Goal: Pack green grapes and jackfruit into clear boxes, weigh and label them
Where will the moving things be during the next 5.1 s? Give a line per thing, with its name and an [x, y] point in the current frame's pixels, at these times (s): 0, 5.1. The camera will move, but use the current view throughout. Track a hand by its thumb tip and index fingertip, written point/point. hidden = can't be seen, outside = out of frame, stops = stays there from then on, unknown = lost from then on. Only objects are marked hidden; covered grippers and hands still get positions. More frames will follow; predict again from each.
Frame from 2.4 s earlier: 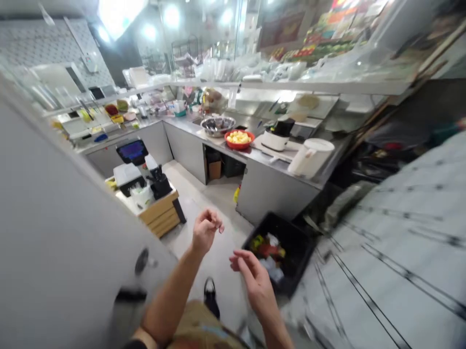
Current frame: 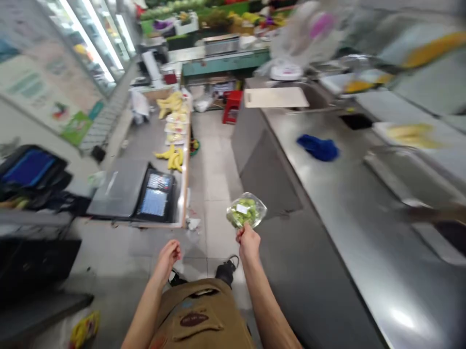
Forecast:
left hand: [177, 242]/[177, 245] outside
right hand: [245, 218]/[242, 233] outside

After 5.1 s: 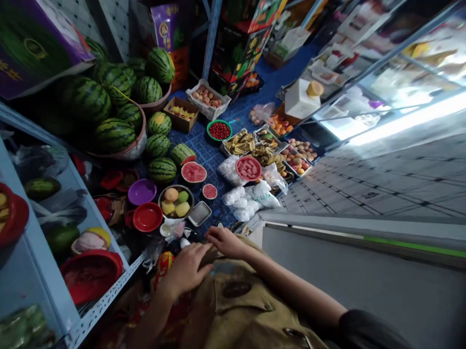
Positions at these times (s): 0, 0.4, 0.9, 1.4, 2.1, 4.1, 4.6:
left hand: [206, 263]/[208, 244] [195, 223]/[188, 216] [114, 243]/[123, 244] outside/[172, 337] outside unknown

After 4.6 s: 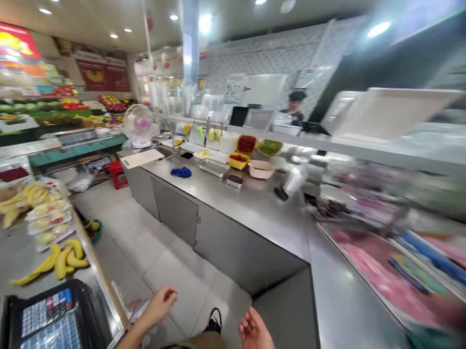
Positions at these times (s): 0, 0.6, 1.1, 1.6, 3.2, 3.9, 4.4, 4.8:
small stack of clear plastic boxes: hidden hidden hidden [173, 105] [165, 94] [179, 90] [182, 90] [175, 98]
left hand: [184, 294]/[180, 299] [158, 190]/[159, 197] [147, 160]/[149, 165] unknown
right hand: [252, 307]/[253, 313] [190, 154]/[192, 158] [166, 114]/[168, 112] [171, 103]/[175, 96] [168, 88]/[171, 90] [178, 91]/[183, 89] [180, 94]/[184, 87] [173, 101]/[174, 93]

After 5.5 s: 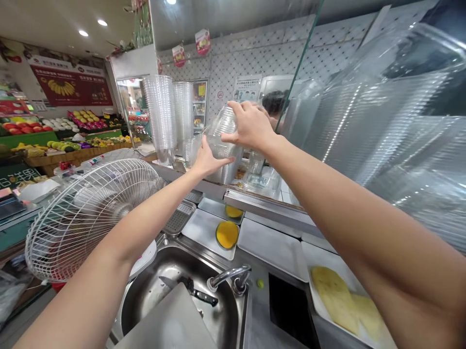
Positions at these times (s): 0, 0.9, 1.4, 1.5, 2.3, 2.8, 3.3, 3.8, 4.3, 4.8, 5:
small stack of clear plastic boxes: [224, 129] [230, 125] [254, 103] [257, 103] [261, 100] [276, 141] [223, 142] [208, 146] [194, 150] [194, 150] hidden
empty clear plastic box: hidden hidden hidden hidden [224, 137] [224, 133] [192, 75] [221, 116] [164, 113] [99, 312] outside
left hand: [235, 159]/[206, 132] [234, 163]/[205, 139] [233, 151]/[207, 131] [233, 152]/[207, 130] [232, 150]/[208, 121] [230, 141]/[205, 121] [199, 97]/[160, 66] [214, 133]/[179, 108] [169, 145]/[123, 110] outside/[58, 315] unknown
right hand: [219, 137]/[225, 105] [225, 137]/[229, 108] [241, 124]/[252, 88] [243, 123]/[256, 88] [252, 119]/[268, 83] [265, 161]/[281, 133] [218, 158]/[215, 136] [230, 113]/[210, 119] [232, 111]/[236, 117] unknown

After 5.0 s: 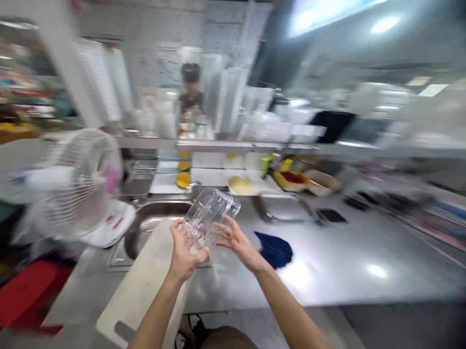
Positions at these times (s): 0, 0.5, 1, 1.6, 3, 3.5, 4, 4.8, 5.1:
empty clear plastic box: [210, 217] outside hidden hidden hidden hidden outside outside [454, 299]
left hand: [207, 245]/[184, 223] outside unknown
right hand: [228, 236]/[218, 212] outside unknown

